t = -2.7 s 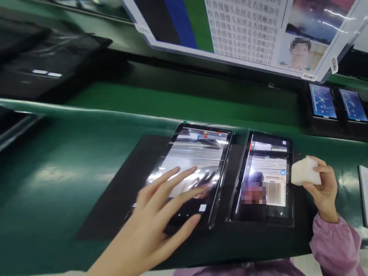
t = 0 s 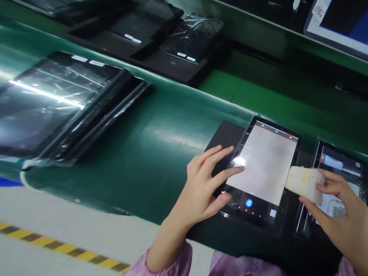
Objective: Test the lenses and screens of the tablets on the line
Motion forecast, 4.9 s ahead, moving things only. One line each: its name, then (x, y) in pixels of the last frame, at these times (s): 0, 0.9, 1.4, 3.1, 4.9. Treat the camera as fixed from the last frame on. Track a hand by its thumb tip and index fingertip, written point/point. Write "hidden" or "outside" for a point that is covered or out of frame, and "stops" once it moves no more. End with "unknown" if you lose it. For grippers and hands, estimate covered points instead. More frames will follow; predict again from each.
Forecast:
white foam block: (305, 182) (304, 183) (304, 183) hidden outside
left hand: (228, 194)/(242, 169) (233, 233)/(245, 209) (219, 238)/(233, 207) (200, 204)/(217, 191) unknown

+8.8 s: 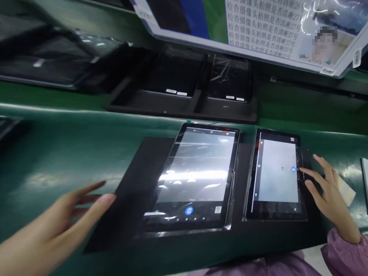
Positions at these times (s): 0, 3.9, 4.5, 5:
black foam tray: (193, 102) (193, 102) (238, 186) (240, 175)
black tablet with protective film: (175, 73) (175, 73) (202, 168) (206, 142)
black tablet with protective film: (230, 78) (230, 78) (268, 162) (269, 164)
right hand: (308, 180)/(302, 171) (295, 135)/(294, 129) (287, 136)/(286, 131) (288, 138)/(290, 131)

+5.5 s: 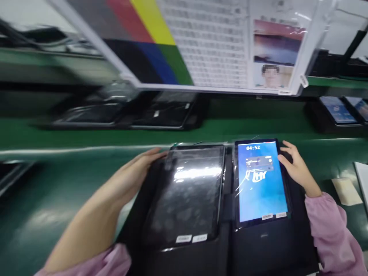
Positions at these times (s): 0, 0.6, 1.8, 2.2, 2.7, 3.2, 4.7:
black foam tray: (230, 222) (233, 233) stops
left hand: (159, 153)/(163, 149) (168, 198)/(162, 154) (163, 200)/(147, 174) (158, 205)/(148, 174) (159, 206)/(151, 174) (161, 210)/(152, 177) (162, 219)/(156, 178)
right hand: (279, 155)/(282, 144) (269, 179)/(282, 143) (279, 199)/(279, 155) (279, 198)/(279, 155) (279, 195)/(278, 155) (281, 194)/(283, 157) (277, 193)/(280, 154)

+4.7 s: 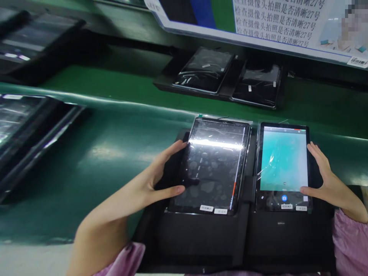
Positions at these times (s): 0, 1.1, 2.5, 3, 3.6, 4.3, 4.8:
white foam block: hidden hidden hidden hidden (326, 168) (317, 164) (319, 164)
left hand: (185, 181)/(181, 141) (181, 165)/(179, 141) (190, 137)/(203, 128) (195, 138)/(205, 127) (260, 199)/(272, 180) (268, 208)/(285, 194) (275, 233)/(285, 199)
right hand: (297, 186)/(308, 145) (281, 144)/(276, 131) unknown

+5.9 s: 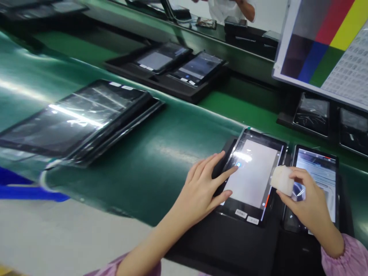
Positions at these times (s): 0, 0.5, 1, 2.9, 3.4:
white foam block: (283, 179) (280, 178) (367, 189) hidden hidden
black foam tray: (276, 226) (276, 226) (276, 226) (277, 214) (279, 206)
black tablet with protective film: (250, 175) (250, 175) (250, 175) (248, 184) (241, 191)
right hand: (283, 188)/(288, 179) (281, 190)/(285, 178) (358, 197)/(365, 189) unknown

